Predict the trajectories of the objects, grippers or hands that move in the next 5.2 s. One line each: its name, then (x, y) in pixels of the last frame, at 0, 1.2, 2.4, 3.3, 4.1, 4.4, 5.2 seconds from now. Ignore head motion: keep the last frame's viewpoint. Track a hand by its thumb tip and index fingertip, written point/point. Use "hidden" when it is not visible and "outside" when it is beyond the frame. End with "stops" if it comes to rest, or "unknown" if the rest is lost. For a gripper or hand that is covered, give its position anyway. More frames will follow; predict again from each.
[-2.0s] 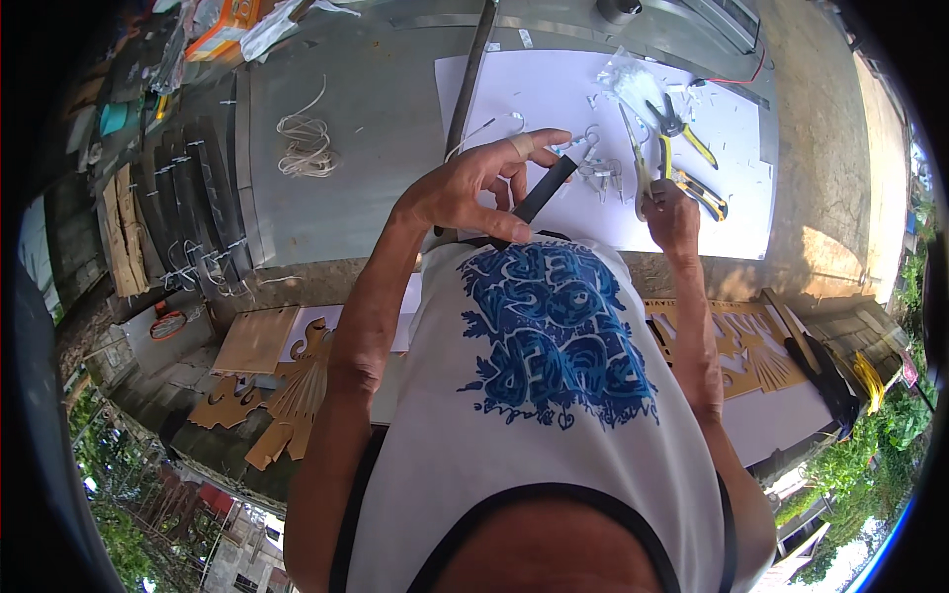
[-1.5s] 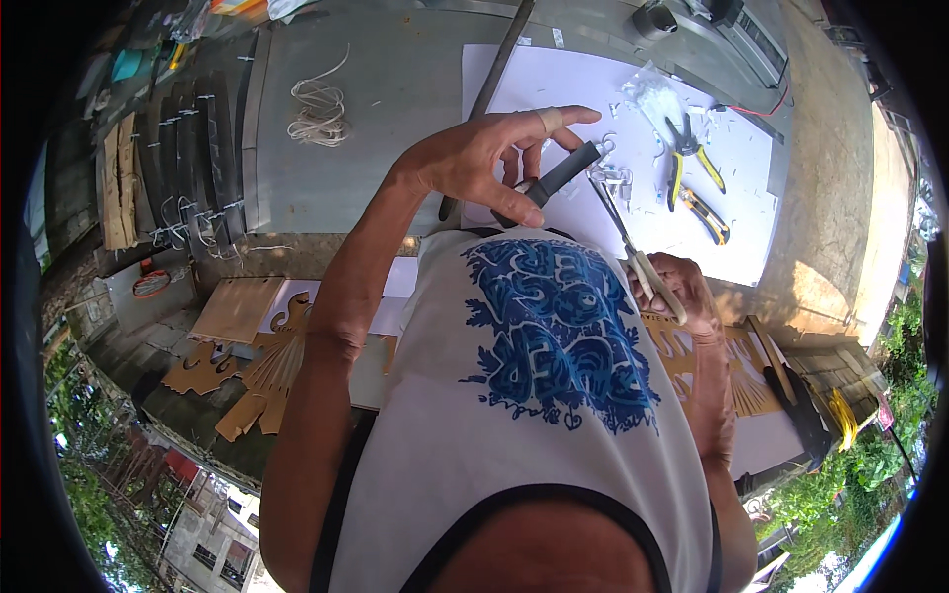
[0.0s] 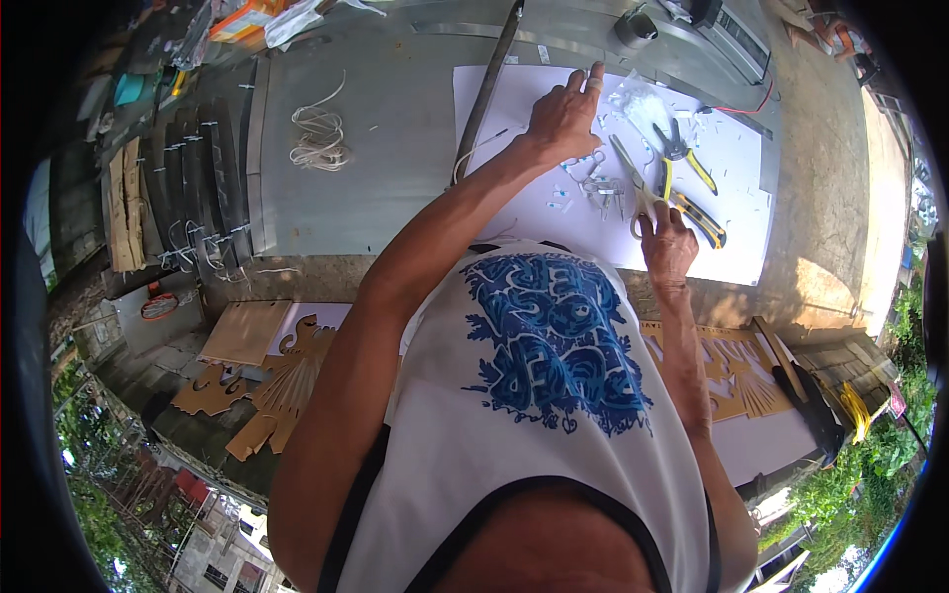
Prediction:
short piece of black tape: hidden (559, 171) (549, 142) (536, 151) stops
LED strip with white wire: (509, 130) (484, 134) (531, 142) (522, 146) (526, 150) stops
left hand: (597, 149)/(594, 66) (480, 158)/(475, 135) (516, 151)/(520, 140) (520, 156)/(521, 158) (522, 155)/(525, 154) (522, 154)/(525, 153) (523, 166)/(523, 161)
right hand: (647, 219)/(658, 211) (572, 184)/(567, 178) (573, 141)/(563, 134) (551, 158)/(542, 152) (553, 157)/(542, 147) (552, 157)/(541, 148) (547, 163)/(538, 154)

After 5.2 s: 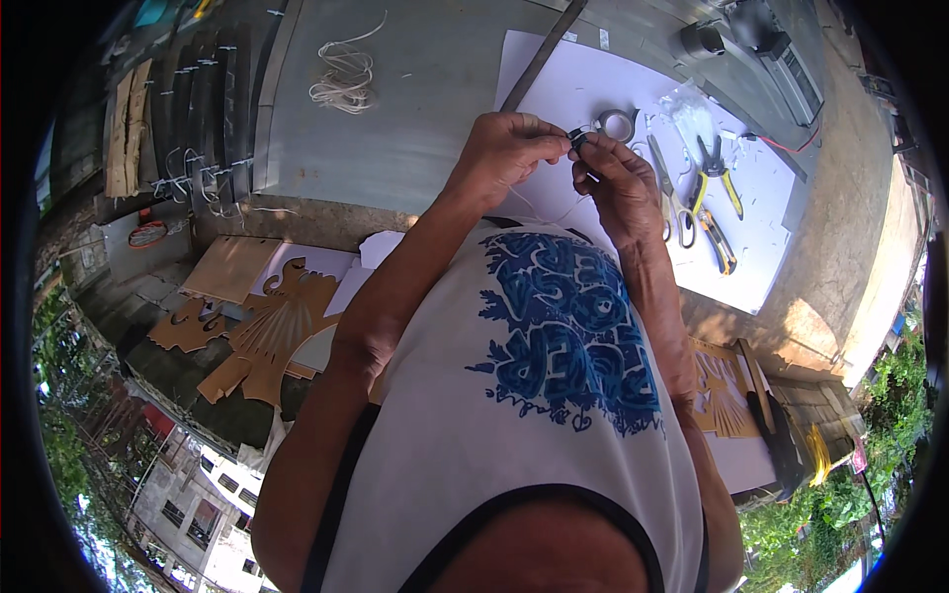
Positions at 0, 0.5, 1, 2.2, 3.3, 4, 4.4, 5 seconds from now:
short piece of black tape: (577, 138) (557, 144) (556, 146) (554, 166) (561, 170) (560, 176) stops
LED strip with white wire: (572, 139) (561, 144) (552, 145) (554, 159) (561, 164) stops
left hand: (566, 148)/(565, 142) (546, 147)/(543, 137) (540, 147)/(540, 139) (544, 164)/(543, 153) (550, 169)/(552, 162) (547, 177)/(549, 168) (554, 178)/(553, 168) (557, 170)/(558, 167)
right hand: (590, 151)/(581, 139) (590, 150)/(585, 125) (566, 155)/(562, 139) (573, 166)/(563, 152) (574, 160)/(568, 157) (577, 179)/(576, 167) (580, 174)/(577, 166) (580, 184)/(577, 163)

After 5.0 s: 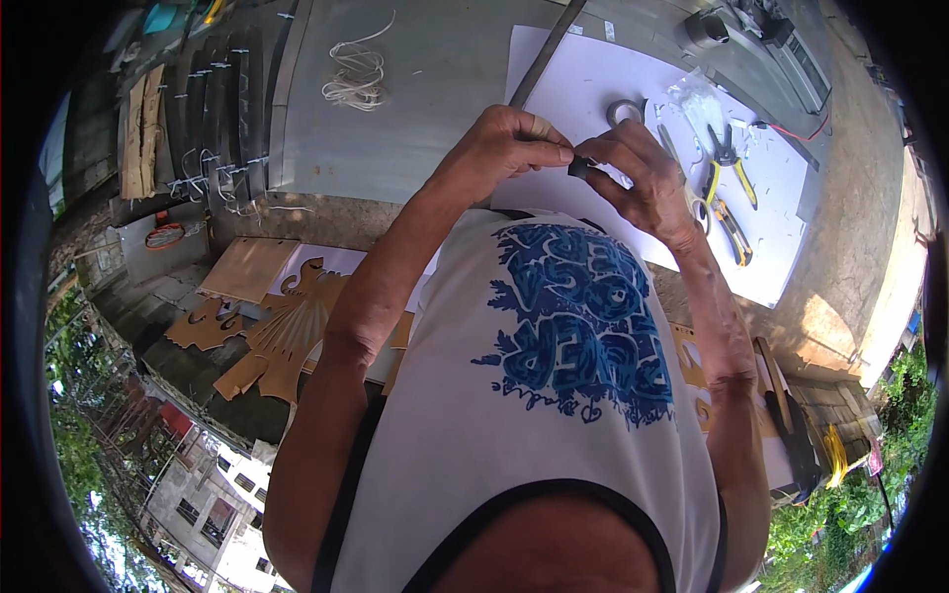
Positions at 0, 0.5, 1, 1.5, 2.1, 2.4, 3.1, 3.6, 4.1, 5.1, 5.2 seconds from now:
left hand: (568, 158)/(569, 156) (563, 164)/(569, 159) (572, 182)/(571, 169) (572, 162)/(568, 162) (564, 160)/(566, 151) (572, 164)/(579, 156) (567, 164)/(569, 158) (571, 168)/(575, 158) (580, 161)/(580, 167) stops
right hand: (591, 172)/(587, 151) (586, 170)/(586, 157) (586, 181)/(597, 173) (587, 175)/(595, 159) (588, 168)/(590, 159) (591, 169)/(595, 161) (589, 178)/(588, 162) (594, 171)/(599, 165) stops

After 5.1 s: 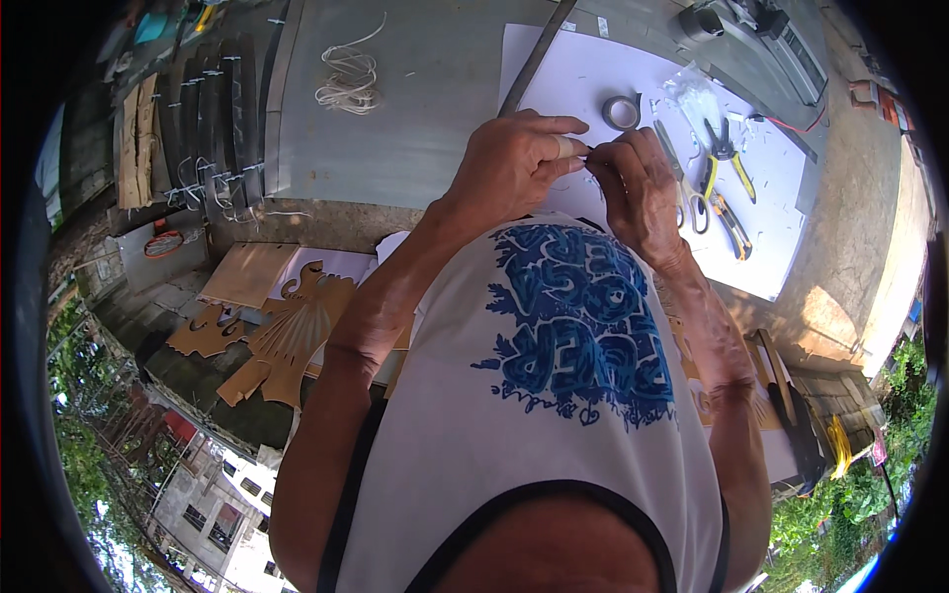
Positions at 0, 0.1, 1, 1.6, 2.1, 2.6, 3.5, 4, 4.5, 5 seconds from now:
LED strip with white wire: (587, 154) (587, 154) (578, 161) (586, 160) (586, 163) (581, 164) (584, 110) (495, 131) (510, 126) (543, 138)
long dark metal strip: (526, 74) (526, 74) (526, 74) (526, 74) (526, 74) (526, 74) (526, 74) (526, 74) (556, 66) (575, 64)
left hand: (576, 161)/(580, 150) (575, 162)/(581, 152) (566, 168)/(573, 157) (575, 171)/(581, 161) (582, 176)/(582, 163) (575, 172)/(575, 163) (519, 129)/(533, 111) (395, 124)/(388, 111) (504, 176)/(487, 151) (544, 168)/(529, 158)
right hand: (597, 166)/(601, 160) (597, 168)/(600, 161) (589, 182)/(589, 165) (591, 174)/(593, 166) (593, 178)/(594, 169) (589, 185)/(594, 168) (595, 121)/(597, 119) (614, 136)/(615, 121) (561, 158)/(561, 130) (582, 142)/(581, 135)

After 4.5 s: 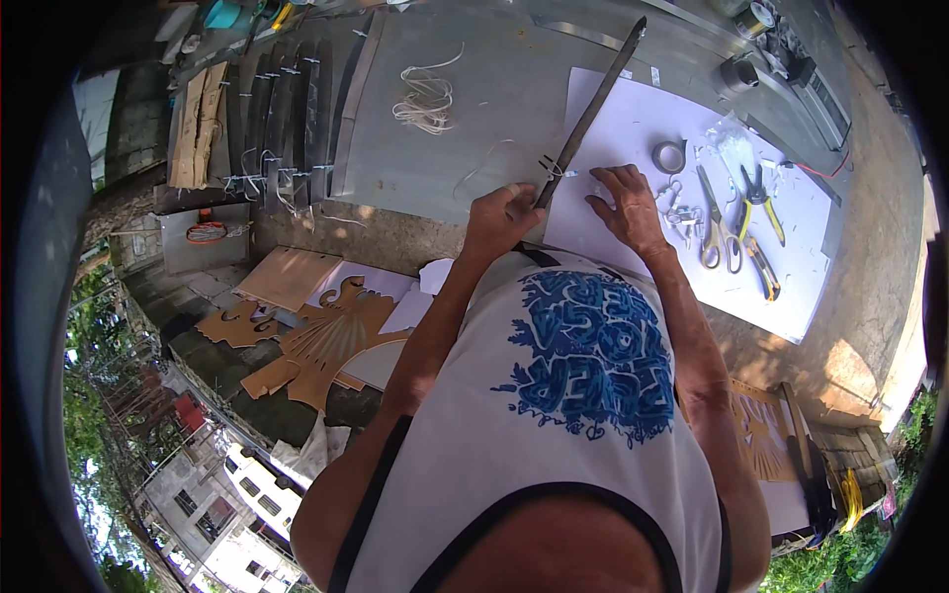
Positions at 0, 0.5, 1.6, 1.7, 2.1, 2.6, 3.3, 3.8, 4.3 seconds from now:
LED strip with white wire: (550, 166) (579, 180) (576, 154) (579, 153) (586, 162) (576, 177) (578, 248) stops
long dark metal strip: (592, 113) (611, 111) (576, 125) (578, 122) (582, 132) (573, 158) stops
left hand: (541, 213)/(527, 188) (580, 209)/(566, 198) (562, 230)/(541, 197) (562, 226)/(544, 200) (569, 234)/(557, 213) (550, 211)/(538, 181) (572, 256)/(567, 244) (579, 262)/(576, 253) (576, 263)/(572, 254)
right hand: (596, 200)/(596, 173) (616, 186)/(615, 179) (630, 152)/(620, 154) (637, 154)/(625, 152) (630, 166)/(625, 158) (620, 173)/(611, 165) (595, 250)/(587, 234) (592, 256)/(592, 243) (591, 246)/(590, 241)

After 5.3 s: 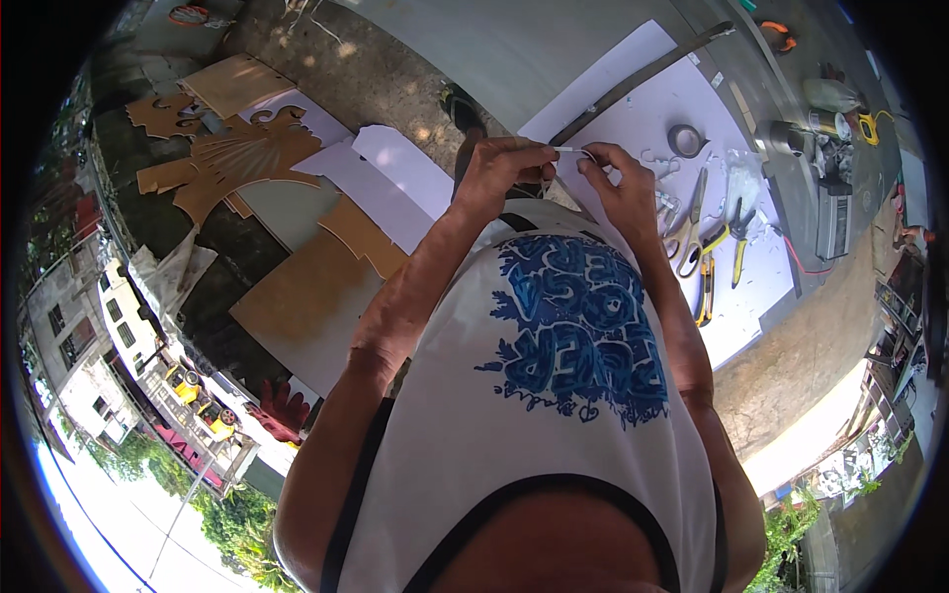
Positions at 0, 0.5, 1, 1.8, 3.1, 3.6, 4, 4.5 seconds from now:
left hand: (545, 150)/(552, 153) (556, 178)/(550, 166) (541, 180)/(553, 154) (540, 170)/(553, 158) (545, 178)/(553, 160) (551, 176)/(558, 159) (558, 178)/(564, 151) (554, 166)/(557, 148)
right hand: (582, 165)/(588, 149) (597, 137)/(598, 135) (590, 137)/(596, 139) (607, 155)/(603, 135) (618, 157)/(613, 136) (617, 156)/(612, 137) (616, 154)/(610, 139) (609, 147)/(606, 136)

